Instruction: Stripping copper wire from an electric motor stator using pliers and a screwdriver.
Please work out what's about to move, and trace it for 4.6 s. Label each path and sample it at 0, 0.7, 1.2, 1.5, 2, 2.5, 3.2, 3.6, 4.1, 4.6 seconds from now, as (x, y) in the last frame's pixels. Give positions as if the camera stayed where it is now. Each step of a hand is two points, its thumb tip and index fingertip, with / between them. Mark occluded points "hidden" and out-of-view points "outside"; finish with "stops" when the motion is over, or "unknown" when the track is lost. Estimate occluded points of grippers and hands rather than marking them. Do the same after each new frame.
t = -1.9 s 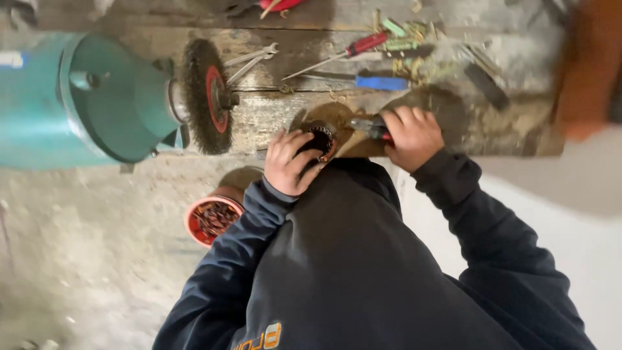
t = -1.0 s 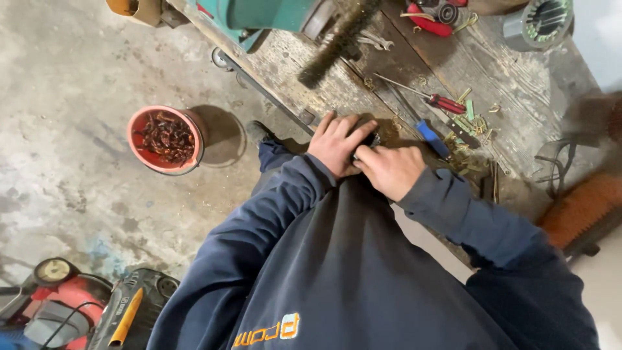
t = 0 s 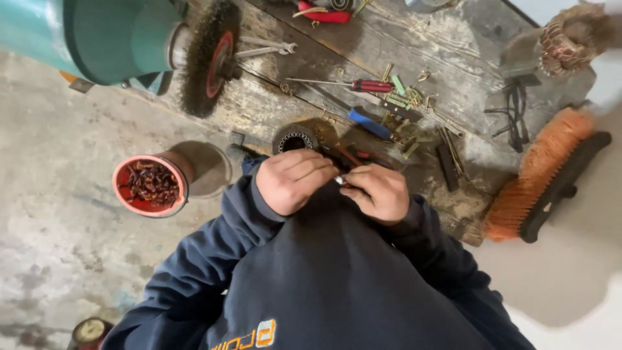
red and black pliers: (362, 156) (362, 156) (362, 156) (362, 156) (362, 156) (362, 156) (362, 156) (362, 156) (352, 179) hidden
copper wire bundle: (344, 182) (338, 191) (342, 181) (348, 171) (366, 164) (311, 201) hidden hidden hidden hidden
white insulation sleeve: (339, 180) (333, 193) (335, 183) (330, 172) (311, 134) (294, 101) stops
left hand: (319, 184)/(334, 168) (324, 179)/(330, 162) (329, 177)/(321, 171) (340, 180)/(339, 181) (319, 120)/(313, 93) (320, 215)/(319, 171) (191, 217)/(175, 220) (209, 195)/(200, 192) (233, 195)/(231, 188) (279, 173)/(275, 151)
right hand: (342, 188)/(347, 178) (353, 198)/(354, 195) (351, 195)/(356, 181) (360, 182)/(367, 174) (378, 172)/(384, 165) (326, 205)/(323, 195) (287, 204)/(282, 192) (282, 211)/(279, 199) (330, 168)/(335, 161) (321, 176)/(325, 167)

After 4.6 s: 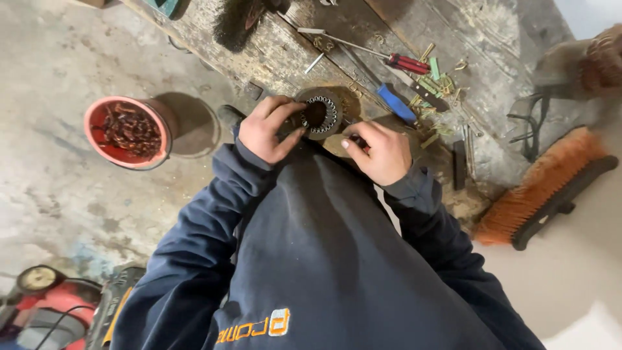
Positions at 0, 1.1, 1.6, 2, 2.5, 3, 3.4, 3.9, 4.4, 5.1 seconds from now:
small steel motor stator: (319, 114) (367, 99) outside outside outside stops
red and black pliers: hidden (377, 138) (377, 138) (377, 138) (377, 138) (377, 138) (377, 138) (388, 155) (405, 91) (465, 68)
red-handled screwdriver: (389, 58) (389, 58) (389, 58) (389, 58) (389, 58) (389, 58) (369, 62) (428, 87) (514, 135) hidden
blue-handled file: (389, 97) (389, 97) (389, 97) (389, 97) (389, 97) (389, 97) (384, 79) (428, 97) (501, 150) (462, 96)
left hand: (298, 133)/(299, 107) (381, 126)/(402, 63) outside outside (424, 34)/(451, 3) (323, 60)/(330, 36) (323, 102)/(329, 87) (380, 154)/(404, 134) (422, 124)/(423, 83) (462, 104)/(446, 74)
right hand: (344, 142)/(348, 133) (414, 144)/(415, 142) (435, 150)/(433, 145) (436, 146)/(435, 141) (435, 142)/(434, 137) (388, 102)/(412, 56) (381, 86)/(403, 64) (429, 100)/(443, 91) (501, 147)/(502, 138) (470, 87)/(470, 80)

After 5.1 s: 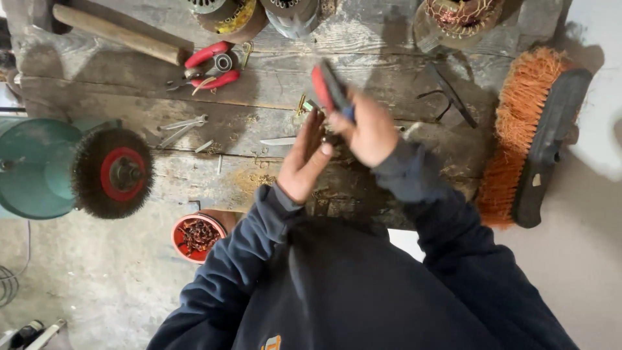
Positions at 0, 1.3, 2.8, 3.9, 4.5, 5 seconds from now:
red and black pliers: (328, 89) (376, 11) stops
blue-handled file: (345, 113) (414, 49) (380, 31) stops
black-handled knife: (290, 141) hidden outside stops
small steel wrench: (387, 113) (387, 113) (440, 65) hidden hidden hidden
pile of green insulation and string scraps: (311, 109) (311, 109) (356, 144) (312, 138) (294, 158) (294, 159)
left hand: (321, 144)/(310, 113) (389, 49)/(408, 34) (348, 124)/(356, 109) (325, 142)/(314, 100) (254, 159)/(218, 138) (276, 163)/(258, 137)
right hand: (333, 113)/(340, 96) (436, 133)/(439, 120) (433, 69)/(444, 59) (360, 188)/(359, 176) (339, 193)/(337, 182) (339, 191)/(338, 179)

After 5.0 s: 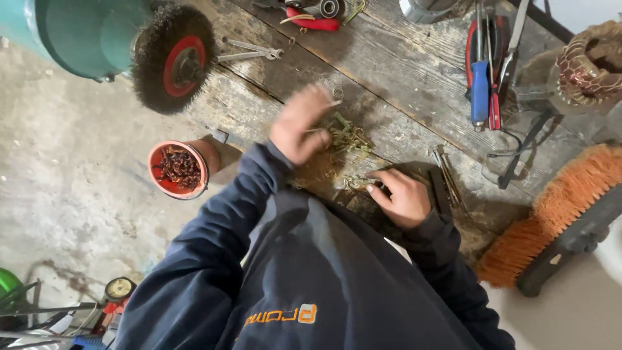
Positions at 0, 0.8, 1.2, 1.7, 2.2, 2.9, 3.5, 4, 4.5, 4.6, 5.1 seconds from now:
pile of green insulation and string scraps: (347, 134) (323, 136) (289, 139) (282, 141) (286, 149) (276, 163) (257, 167) (257, 167) hidden hidden hidden
left hand: (325, 129)/(326, 94) (301, 149)/(301, 109) (285, 177)/(272, 131) (279, 173)/(269, 127) (284, 158)/(286, 117) (283, 159)/(276, 122) (256, 173)/(259, 156) (252, 193)/(254, 182) (267, 233)/(271, 231) (261, 240)/(264, 240) (263, 226)/(267, 230)
right hand: (369, 187)/(370, 175) (363, 175)/(365, 164) (296, 135)/(310, 89) (308, 159)/(320, 131) (293, 166)/(301, 140) (300, 149)/(302, 125) (267, 189)/(267, 177) (189, 221)/(188, 208) (238, 182)/(242, 177) (240, 179)/(241, 174) (236, 179)/(237, 174)

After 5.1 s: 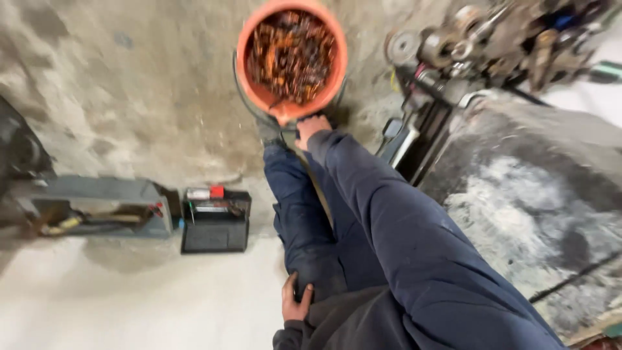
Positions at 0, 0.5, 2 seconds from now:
orange bucket of copper scrap: (291, 58) (314, 159) outside
left hand: (311, 289)/(295, 275) (283, 279)/(274, 268) (244, 254)/(240, 237)
right hand: (299, 145)/(302, 131) (312, 162)/(319, 155) outside/(526, 15)

